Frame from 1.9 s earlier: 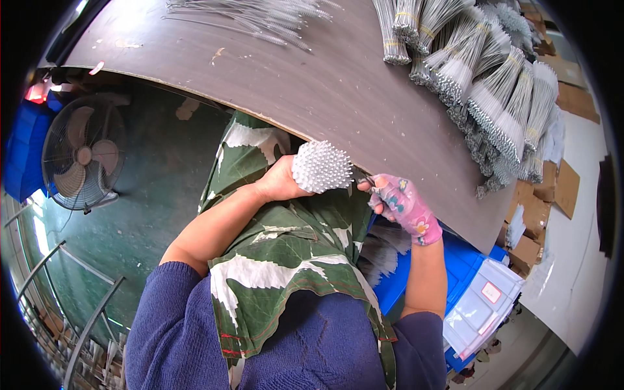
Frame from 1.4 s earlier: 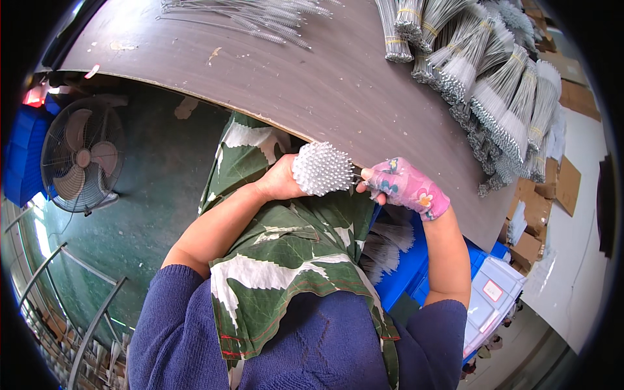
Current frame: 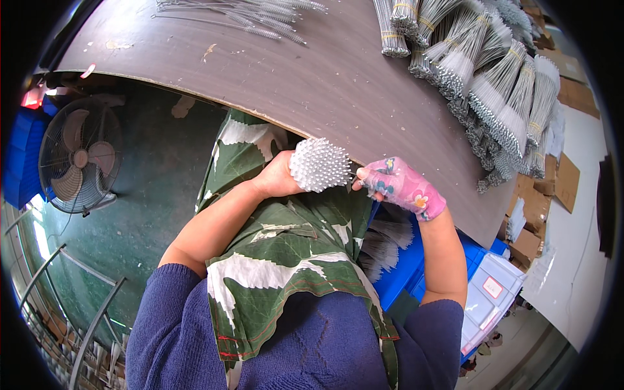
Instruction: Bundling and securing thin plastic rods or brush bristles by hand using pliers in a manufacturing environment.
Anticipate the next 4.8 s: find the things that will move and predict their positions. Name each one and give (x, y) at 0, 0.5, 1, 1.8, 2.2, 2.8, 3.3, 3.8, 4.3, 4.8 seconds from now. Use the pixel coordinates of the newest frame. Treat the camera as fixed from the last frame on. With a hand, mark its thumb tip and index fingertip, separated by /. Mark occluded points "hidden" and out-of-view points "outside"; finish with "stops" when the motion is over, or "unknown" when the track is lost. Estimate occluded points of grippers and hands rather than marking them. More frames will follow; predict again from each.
small blue-handled pliers: (365, 179) (365, 177) (365, 179) (364, 192) (380, 186) (370, 212) (380, 216) (369, 236) stops
single thin wire brush: hidden hidden hidden hidden hidden (337, 197) (350, 219) (352, 228) stops
left hand: (320, 184)/(324, 164) (320, 183)/(324, 164) (319, 183)/(323, 166) (320, 182)/(325, 164) (322, 189)/(329, 169) (296, 191)/(289, 170) (346, 220)/(350, 219) (345, 229)/(348, 223) stops
right hand: (359, 171)/(359, 190) (363, 168)/(361, 188) (359, 172)/(358, 189) (362, 182)/(358, 202) (378, 177)/(361, 186) (357, 207)/(363, 197) (377, 219)/(373, 207) (370, 231)/(366, 241) (369, 232)/(374, 237) (371, 230)/(372, 238)

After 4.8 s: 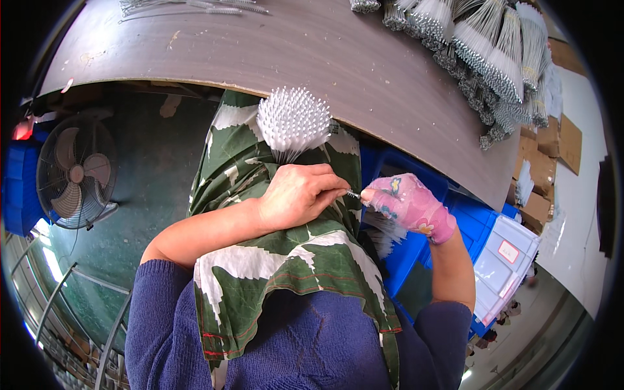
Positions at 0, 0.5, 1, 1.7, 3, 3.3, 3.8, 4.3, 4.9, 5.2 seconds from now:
small blue-handled pliers: (367, 200) (370, 189) (368, 192) (369, 193) (371, 187) (373, 190) (390, 171) (368, 170) (363, 167) (361, 164)
single thin wire brush: (349, 193) (350, 183) (351, 181) (352, 183) (353, 188) (353, 176) (348, 163) (345, 163) stops
left hand: (340, 194)/(343, 188) (342, 188)/(348, 182) (341, 183)/(351, 176) (341, 186)/(351, 178) (344, 191)/(347, 186) (345, 180)/(353, 172) (343, 167)/(345, 164) (342, 167)/(341, 164) (337, 159)/(344, 160) (337, 161)/(342, 167)
right hand: (368, 192)/(371, 202) (372, 190)/(376, 196) (367, 182)/(361, 200) (367, 183)/(365, 206) (373, 184)/(381, 192) (374, 177)/(369, 199) (404, 147)/(376, 168) (352, 164)/(356, 158) (376, 162)/(357, 174) (369, 164)/(367, 162)

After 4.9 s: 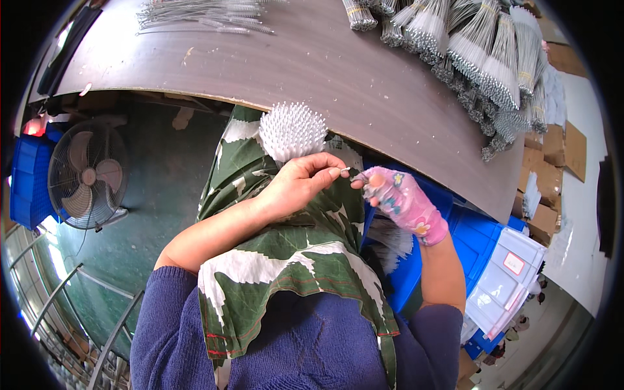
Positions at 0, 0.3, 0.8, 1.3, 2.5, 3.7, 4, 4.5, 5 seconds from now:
right hand: (373, 173)/(357, 186) (367, 176)/(366, 175) (363, 175)/(366, 176) (368, 178)/(374, 177) (377, 175)/(379, 179) (368, 177)/(373, 189) stops

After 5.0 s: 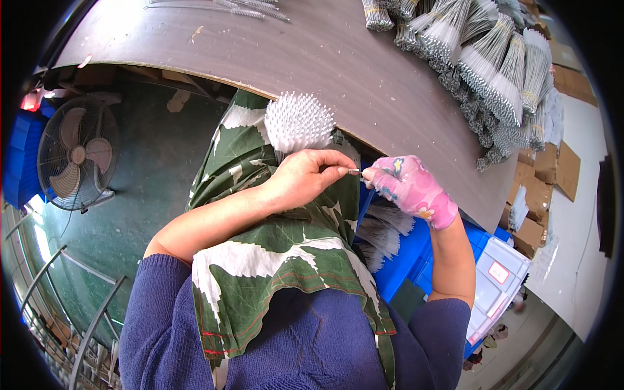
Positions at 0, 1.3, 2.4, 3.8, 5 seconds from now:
bundle of white bristle brushes: (298, 123) (306, 128) (315, 137) stops
small blue-handled pliers: (366, 176) (358, 148) (366, 148) (341, 158) (336, 162)
left hand: (345, 172)/(351, 168) (316, 180)/(283, 114) (307, 145)/(307, 129) (309, 144)/(304, 132) (309, 144)/(301, 132)
right hand: (369, 173)/(374, 185) (342, 154)/(339, 139) (371, 130)/(352, 155) (334, 152)/(344, 168) (330, 154)/(344, 174)

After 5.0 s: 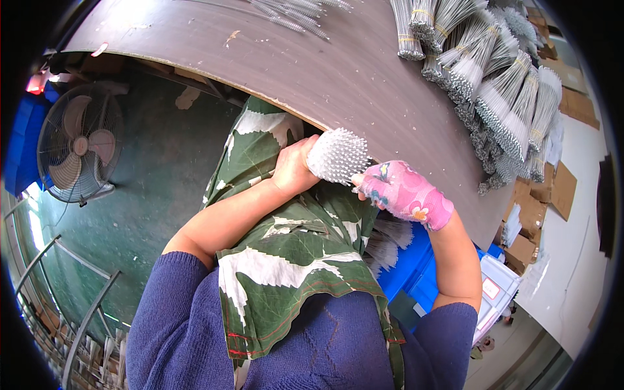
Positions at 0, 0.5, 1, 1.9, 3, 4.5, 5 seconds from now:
small blue-handled pliers: (360, 186) (408, 203) (364, 189) (362, 192) (363, 179) (380, 164) (379, 168)
left hand: (328, 161)/(322, 148) (334, 170)/(334, 154) (327, 165)/(325, 155) (328, 163)/(327, 152) (330, 164)/(325, 154) (326, 161)/(331, 147) (327, 162)/(332, 148)
right hand: (356, 179)/(365, 197) (416, 188)/(399, 208) (364, 178)/(360, 197) (362, 185)/(365, 205) (363, 175)/(372, 185) (382, 152)/(380, 176) (378, 164)/(384, 181)

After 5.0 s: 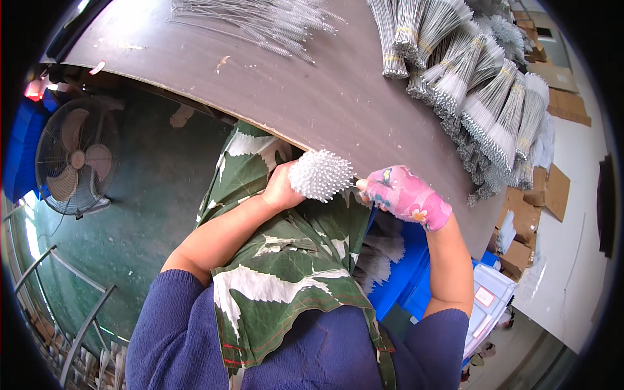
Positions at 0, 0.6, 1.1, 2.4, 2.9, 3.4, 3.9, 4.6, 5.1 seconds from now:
small blue-handled pliers: (364, 188) (363, 187) (365, 186) (347, 196) (348, 197) (347, 197) (365, 200) (358, 190) (361, 188)
right hand: (362, 184)/(369, 200) (363, 190)/(374, 195) (366, 181)/(370, 202) (344, 188)/(354, 196) (348, 189)/(348, 199) (348, 191)/(349, 196) (366, 196)/(368, 201) (358, 190)/(377, 195) (360, 188)/(377, 192)

